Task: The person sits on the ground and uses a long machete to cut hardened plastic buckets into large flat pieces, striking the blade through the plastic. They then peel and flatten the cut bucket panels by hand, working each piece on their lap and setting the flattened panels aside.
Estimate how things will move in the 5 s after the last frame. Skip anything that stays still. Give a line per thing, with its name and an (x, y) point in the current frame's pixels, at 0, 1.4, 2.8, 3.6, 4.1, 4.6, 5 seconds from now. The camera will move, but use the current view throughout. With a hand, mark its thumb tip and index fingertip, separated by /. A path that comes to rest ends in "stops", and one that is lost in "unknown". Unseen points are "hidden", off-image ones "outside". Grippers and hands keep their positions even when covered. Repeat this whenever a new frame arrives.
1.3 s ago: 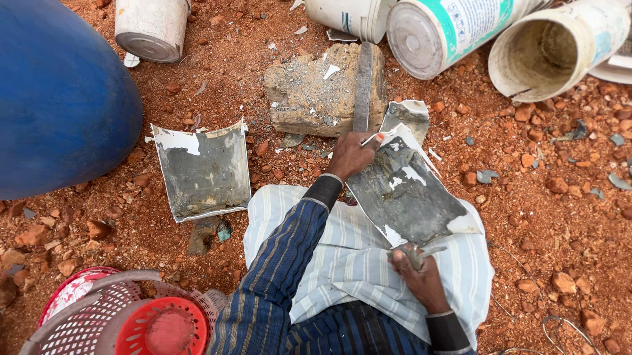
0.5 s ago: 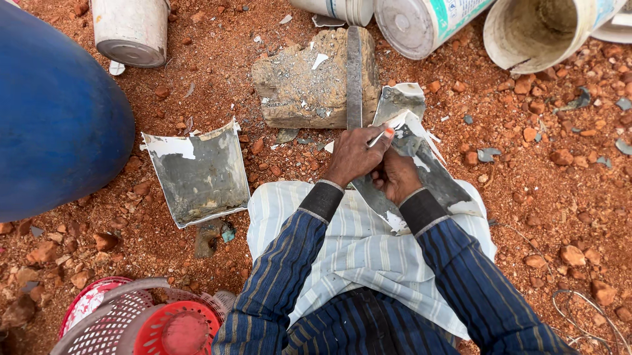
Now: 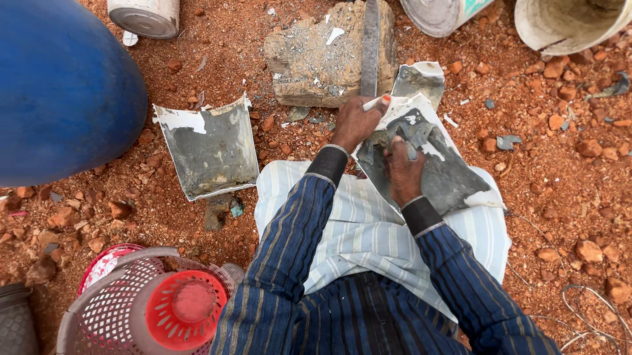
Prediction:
grey scrap of dried paint: hidden hidden hidden hidden (407, 142) (529, 223) hidden
left hand: (387, 100)/(381, 106) (386, 90)/(379, 111) (412, 107)/(406, 107) (412, 125)/(405, 115) (405, 108)/(400, 113) (392, 111)/(388, 112) (401, 125)/(393, 115)
right hand: (396, 140)/(394, 146) (376, 153)/(369, 129) (412, 137)/(406, 153) (390, 137)/(381, 148) (388, 146)/(394, 158) (538, 225)/(488, 216) (431, 124)/(412, 146)

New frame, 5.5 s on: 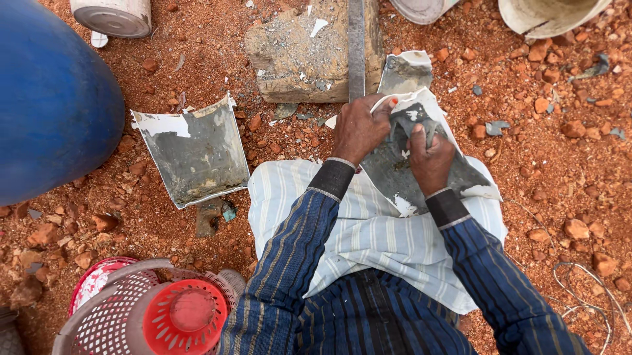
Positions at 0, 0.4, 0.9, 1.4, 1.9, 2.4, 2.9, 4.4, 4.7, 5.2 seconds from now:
white bucket panel with grey coating: (415, 156) (406, 157) (382, 140) (393, 126) (399, 144) (380, 162) (356, 152) (378, 122) (360, 112) (321, 109)
left hand: (393, 102)/(390, 102) (369, 108)/(366, 112) (324, 98)/(324, 98) (302, 104)/(280, 89) (344, 146)/(328, 134) (340, 152)/(329, 150) (327, 159)/(326, 159) outside/(502, 301) (397, 353)/(403, 179) (278, 128)/(295, 132)
right hand: (417, 124)/(412, 144) (440, 212)/(436, 196) (464, 169)/(472, 160) (435, 143)/(431, 126) (435, 179)/(439, 155) (416, 190)/(424, 174) (399, 172)/(406, 162) (425, 147)/(400, 138) (402, 142)/(380, 134) (343, 157)/(339, 151)

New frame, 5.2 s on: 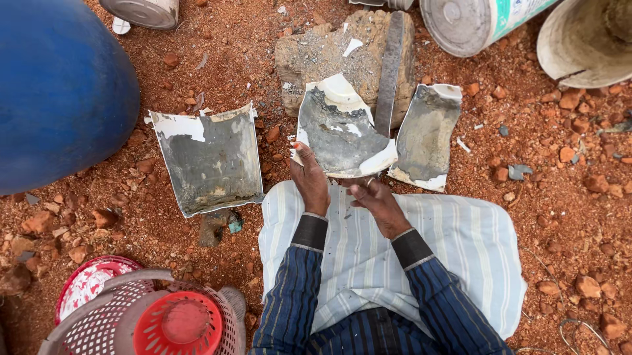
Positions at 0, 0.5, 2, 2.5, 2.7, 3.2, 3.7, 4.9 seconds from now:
white bucket panel with grey coating: (343, 130) (322, 128) (339, 101) (343, 100) (339, 97) (337, 103) (332, 97) (345, 101)
long machete: (388, 84) (383, 95) (396, 224) (386, 217) (382, 215) (372, 203) (366, 190) (382, 197)
left hand: (298, 145)/(313, 150) (281, 145)/(293, 144) (300, 135)/(308, 119) (328, 130)/(322, 113) (328, 129)/(318, 110) (307, 125)/(312, 110) (318, 120)/(315, 102) (304, 135)/(319, 121)
right hand: (360, 181)/(355, 174) (359, 172)/(375, 171) (462, 281)/(455, 267) (450, 285)/(436, 272) (446, 284)/(433, 267) (440, 275)/(429, 264) (439, 264)/(422, 254) (455, 238)/(441, 260)

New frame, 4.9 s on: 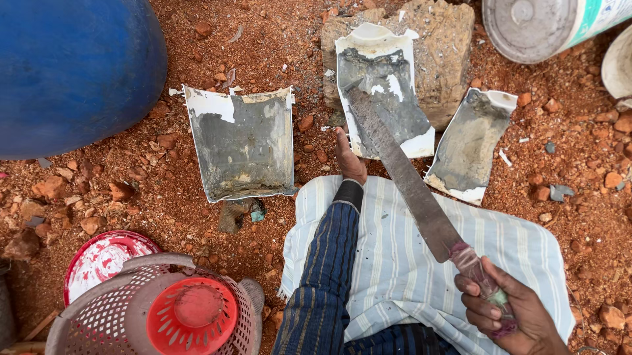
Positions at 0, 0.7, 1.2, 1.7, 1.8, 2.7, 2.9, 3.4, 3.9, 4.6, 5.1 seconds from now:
white bucket panel with grey coating: (383, 96) (386, 98) (387, 97) (395, 95) (393, 96) (392, 104) (398, 106) (396, 180) (396, 215) stops
long machete: (427, 209) (420, 211) (421, 213) (427, 187) (420, 184) (449, 171) (468, 135) (476, 107) stops
left hand: (334, 127)/(350, 114) (350, 129)/(353, 112) (362, 128)/(359, 109) (380, 130)/(375, 109) (380, 131)/(375, 111) (354, 121)/(362, 112) (380, 140)/(367, 116) (350, 215)/(355, 184) (363, 224)/(375, 199) (398, 163)/(389, 173) (396, 172)/(386, 182)
right hand: (490, 258)/(471, 277) (470, 297)/(458, 282) (475, 297)/(463, 283) (475, 258)/(453, 244) (461, 249)/(444, 236) (502, 240)/(472, 230) (481, 197)/(466, 182) (374, 137)/(382, 150) (399, 166)/(398, 179) (399, 191)/(394, 200) (424, 183)/(417, 193)

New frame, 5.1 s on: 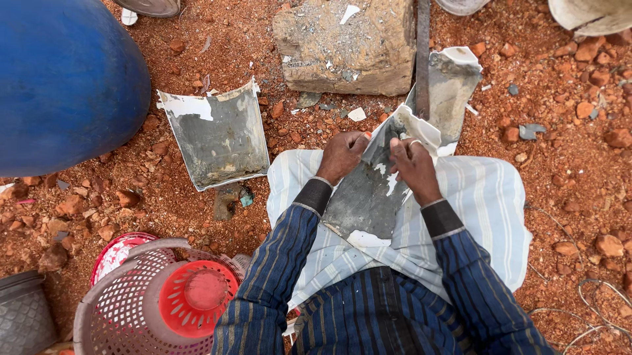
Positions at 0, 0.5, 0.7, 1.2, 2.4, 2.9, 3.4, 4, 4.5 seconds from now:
white bucket panel with grey coating: (377, 179) (384, 185) (388, 188) (393, 189) (403, 197) (405, 192) (410, 192) (414, 192) (407, 187)
left hand: (367, 138)/(361, 150) (380, 149)/(381, 149) (382, 146)/(374, 155) (394, 146)/(394, 153) (408, 149)/(403, 159) (395, 156)/(389, 162) (403, 149)/(391, 157) (409, 152)/(404, 152) (399, 145)/(396, 147)
right hand: (393, 143)/(392, 156) (380, 149)/(382, 164) (388, 156)/(385, 167) (392, 180)/(401, 161) (406, 190)/(400, 183) (400, 191)/(402, 178) (402, 194)/(405, 180) (424, 204)/(424, 195) (484, 185)/(491, 201)

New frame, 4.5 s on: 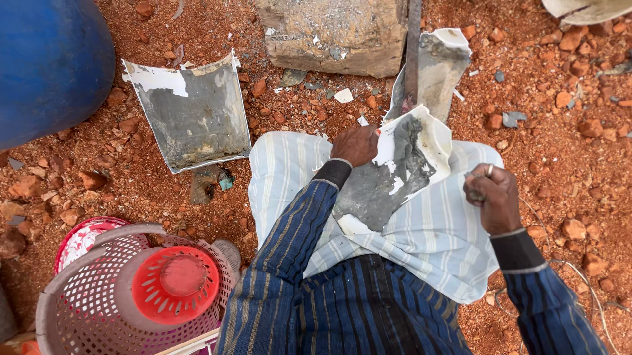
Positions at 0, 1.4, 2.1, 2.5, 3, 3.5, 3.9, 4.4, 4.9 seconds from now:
white bucket panel with grey coating: (391, 173) (397, 185) (393, 190) (392, 186) (391, 182) (393, 186) (391, 182) (389, 190) (391, 185)
left hand: (384, 130)/(381, 132) (418, 142)/(408, 149) (412, 139)/(403, 146) (403, 135)/(394, 140) (399, 137)/(391, 145) (403, 136)/(394, 142) (424, 125)/(404, 128) (427, 138)/(407, 150) (423, 132)/(410, 139)
right hand: (466, 172)/(471, 187) (416, 163)/(432, 176) (429, 164)/(422, 145) (417, 160)/(414, 150) (411, 159)/(411, 140) (425, 173)/(419, 158) (408, 162)/(414, 148) (426, 177)/(420, 167) (428, 186)/(422, 176)

